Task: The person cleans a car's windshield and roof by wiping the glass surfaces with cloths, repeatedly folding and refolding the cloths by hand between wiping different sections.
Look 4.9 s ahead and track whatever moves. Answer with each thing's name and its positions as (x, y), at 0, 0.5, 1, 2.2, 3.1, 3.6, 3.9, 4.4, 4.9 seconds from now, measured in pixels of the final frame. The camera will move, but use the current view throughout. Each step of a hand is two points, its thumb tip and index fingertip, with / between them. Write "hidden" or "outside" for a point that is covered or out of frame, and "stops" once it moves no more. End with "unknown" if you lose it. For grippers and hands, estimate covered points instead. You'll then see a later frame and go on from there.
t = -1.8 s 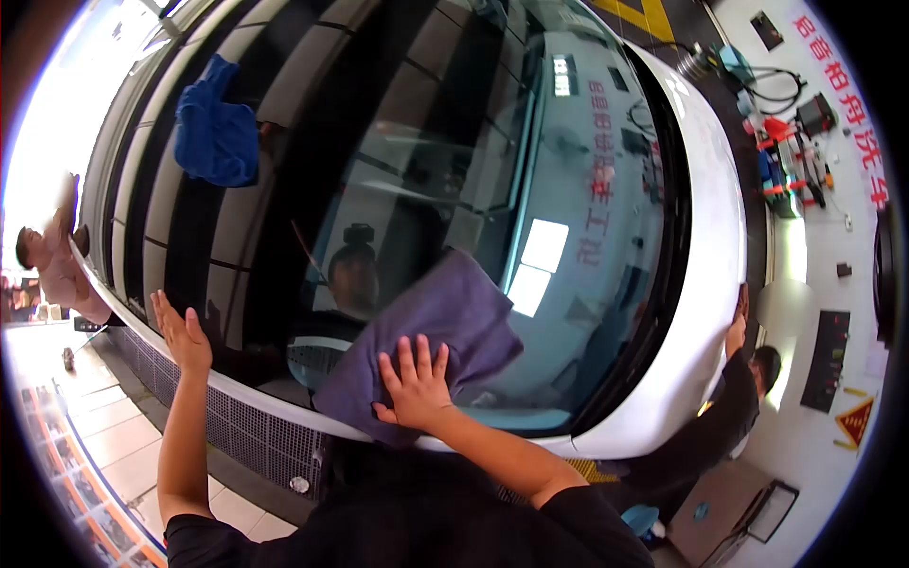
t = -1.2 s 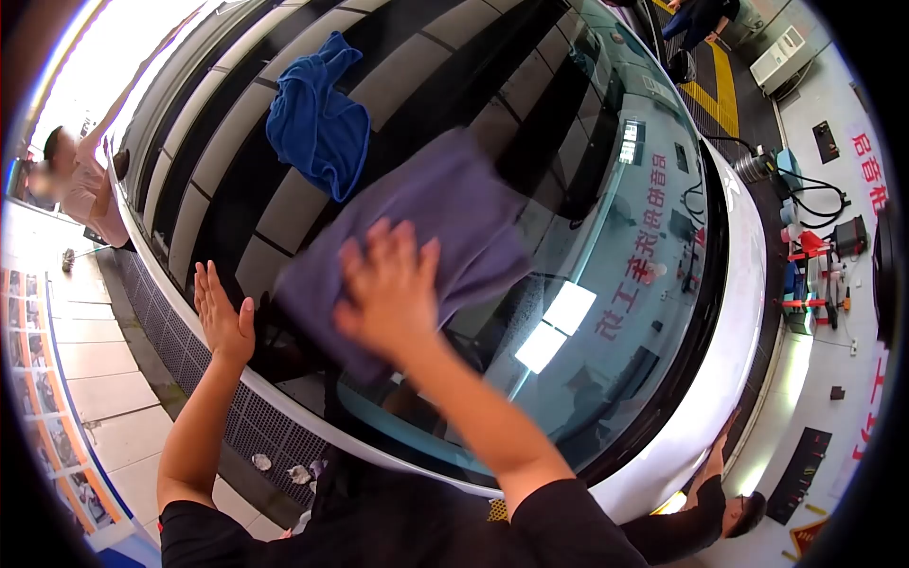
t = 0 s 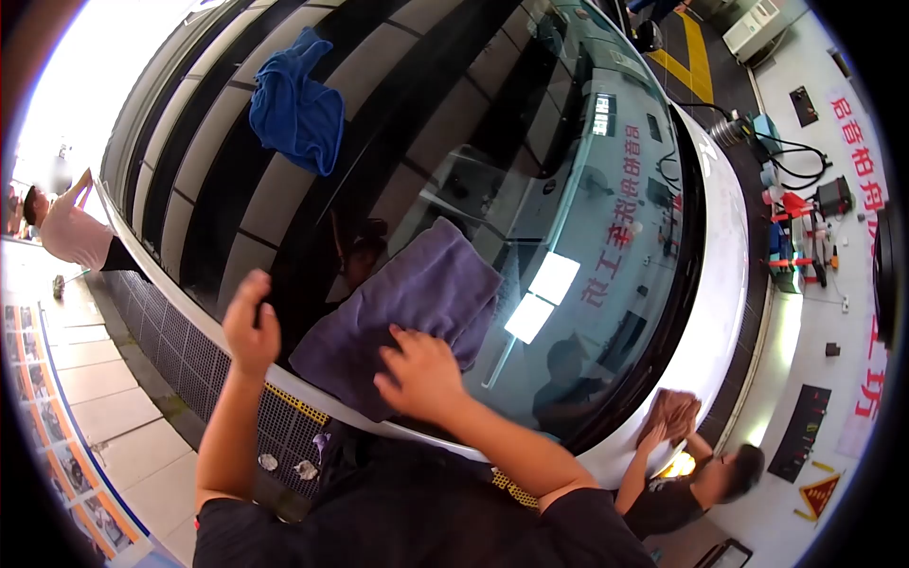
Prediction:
purple microfiber cloth: (402, 315) (410, 327) (445, 381) (698, 448) (741, 342) (728, 409) (720, 510) (612, 402) (661, 430)
left hand: (269, 309)/(261, 284) (385, 330)/(374, 294) (495, 371)/(521, 314) (604, 330)/(620, 291) unknown
right hand: (382, 381)/(387, 342) (457, 278)/(474, 260) (528, 357)/(534, 326) (804, 448)/(825, 436) (785, 417)/(795, 416) (775, 446)/(786, 440) (777, 477)/(785, 465) (789, 402)/(790, 395) (670, 427)/(693, 418)

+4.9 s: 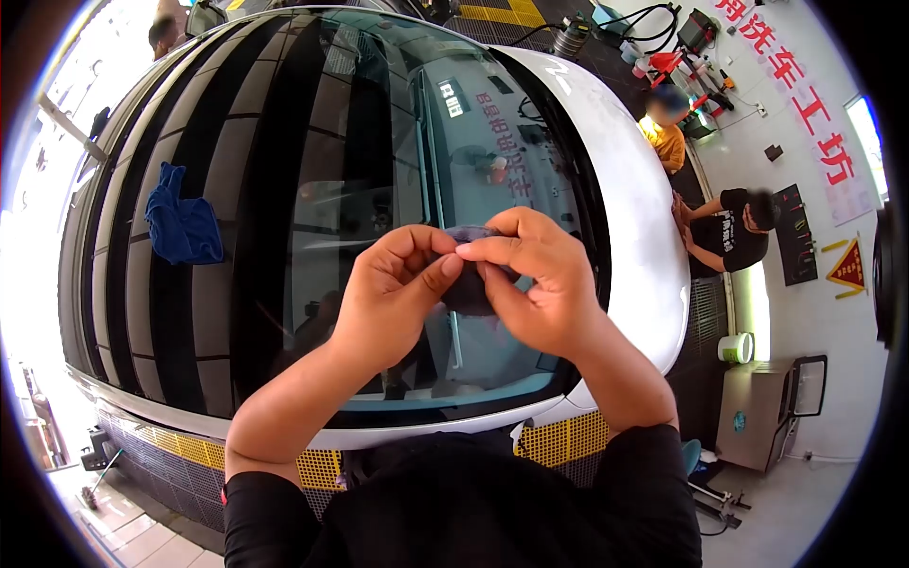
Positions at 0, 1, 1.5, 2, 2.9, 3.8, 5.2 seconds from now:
purple microfiber cloth: (470, 281) (520, 245) (500, 242) (413, 268) (539, 287) (556, 251) (396, 193)
left hand: (450, 258)/(449, 251) (409, 282)/(406, 269) (284, 268)/(256, 261) (251, 200)/(240, 173) unknown
right hand: (479, 274)/(470, 251) (602, 196)/(603, 168) (733, 264)/(733, 241) (561, 172)/(570, 148) (541, 272)/(560, 268) (551, 239)/(567, 237) (357, 235)/(352, 197)

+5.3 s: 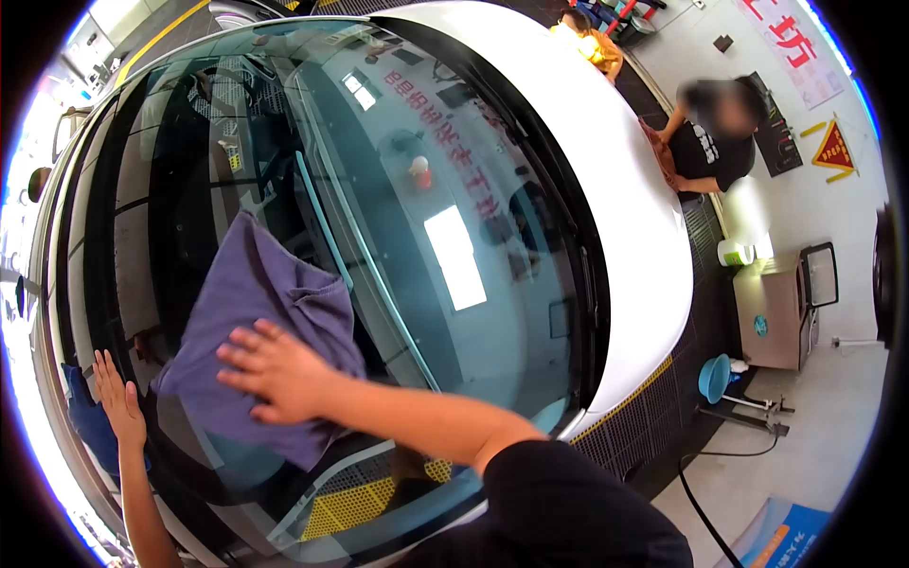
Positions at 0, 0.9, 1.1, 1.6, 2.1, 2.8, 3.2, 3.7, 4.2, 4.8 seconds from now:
purple microfiber cloth: (266, 338) (389, 397) (552, 376) (314, 481) (552, 395) (520, 190) (569, 318) (544, 234) (519, 179) (534, 408)
right hand: (260, 416)/(223, 372) (391, 420)/(377, 378) (534, 364)/(551, 345) (315, 564)/(278, 542) (538, 404)/(554, 376) (476, 172)/(490, 151) (554, 333)/(570, 306) (514, 224)/(529, 199) (504, 175)/(518, 158) (495, 418)/(525, 390)

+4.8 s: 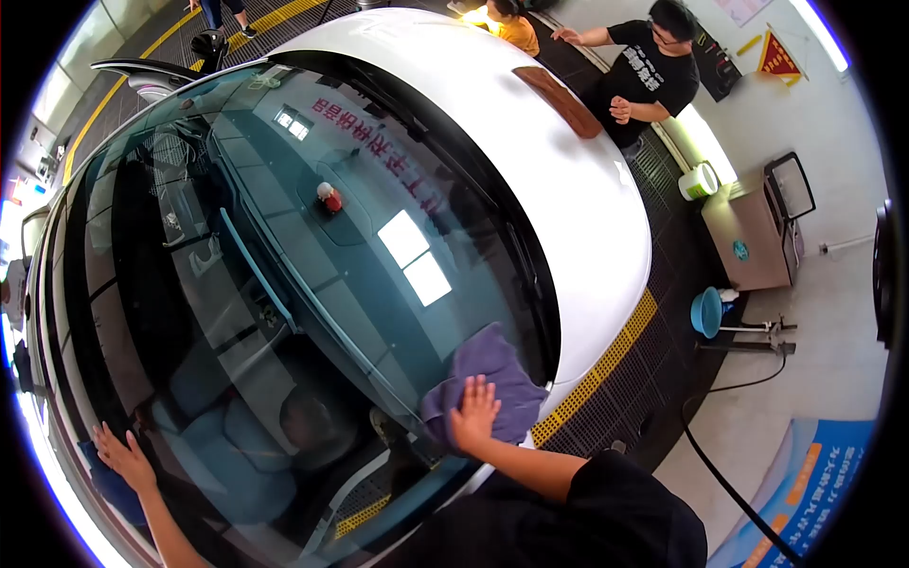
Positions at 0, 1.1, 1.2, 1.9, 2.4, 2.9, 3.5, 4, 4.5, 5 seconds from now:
purple microfiber cloth: (483, 393) (457, 416) (451, 416) (367, 488) (382, 409) (302, 384) (448, 278) (246, 276) (176, 277) (289, 167)
left hand: (122, 433)/(100, 422) (416, 465)/(431, 459) (401, 461)/(413, 451) (214, 477)/(199, 461) (155, 495)/(132, 484) stops
right hand: (448, 410)/(470, 378) (478, 459)/(475, 451) (484, 446)/(484, 434) (359, 481)/(333, 447) (380, 414)/(370, 377) (268, 438)/(251, 395) (409, 254)/(441, 244) (247, 273)/(241, 240) (170, 313)/(156, 281) (294, 157)/(294, 140)

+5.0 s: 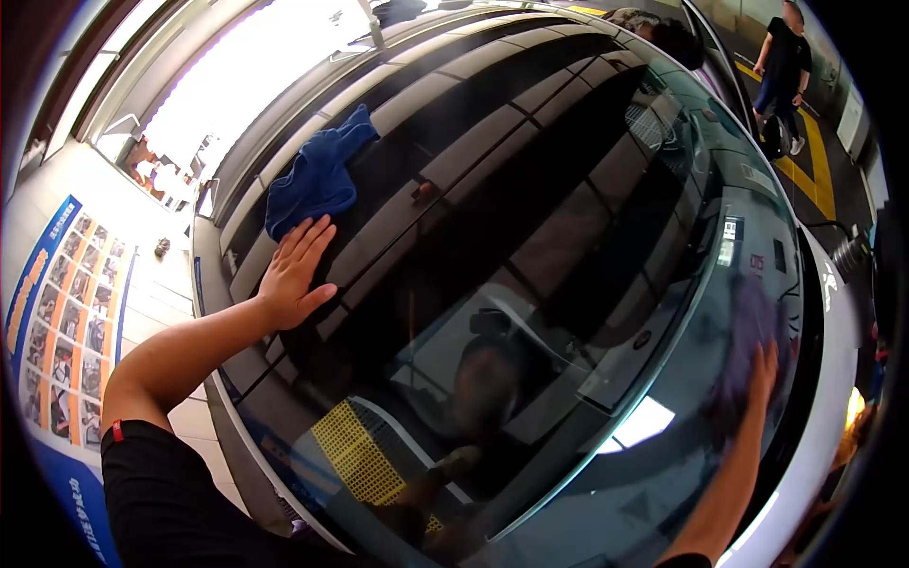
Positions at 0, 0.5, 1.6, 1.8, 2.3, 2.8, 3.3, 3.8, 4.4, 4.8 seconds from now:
purple microfiber cloth: (746, 348) (681, 251) (625, 377) (451, 372) outside (453, 519) outside (657, 411) (480, 394) (402, 439)
left hand: (334, 287)/(329, 227) (338, 289)/(328, 227) (339, 289)/(327, 232) (337, 287)/(325, 231) (340, 283)/(332, 232) (340, 265)/(336, 216) (339, 265)/(335, 215) (337, 275)/(333, 224) unknown
right hand: (758, 354)/(769, 342) (665, 257)/(675, 222) (591, 376)/(615, 337) (456, 403)/(475, 355) (624, 549)/(647, 546) (434, 535)/(464, 514) outside (654, 355)/(691, 330) (458, 381)/(491, 331) (343, 470)/(354, 430)

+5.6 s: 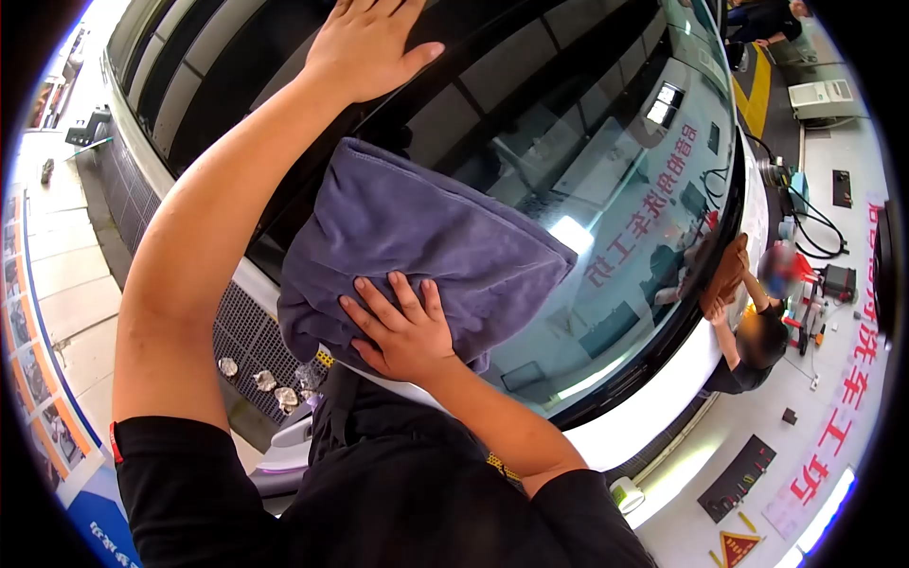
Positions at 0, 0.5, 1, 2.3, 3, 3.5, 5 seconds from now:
purple microfiber cloth: (415, 258) (579, 215) (560, 255) (641, 329) (603, 376) (598, 379) (573, 375)
left hand: (429, 43)/outside (429, 41)/outside (427, 43)/outside (406, 37)/outside (429, 46)/outside (417, 41)/outside (552, 176)/(579, 163)
right hand: (363, 339)/(351, 297) (534, 229)/(574, 194) (517, 252)/(554, 200) (625, 301)/(642, 302) (593, 367)/(605, 369) (600, 365)/(615, 366) (589, 384)/(598, 376)

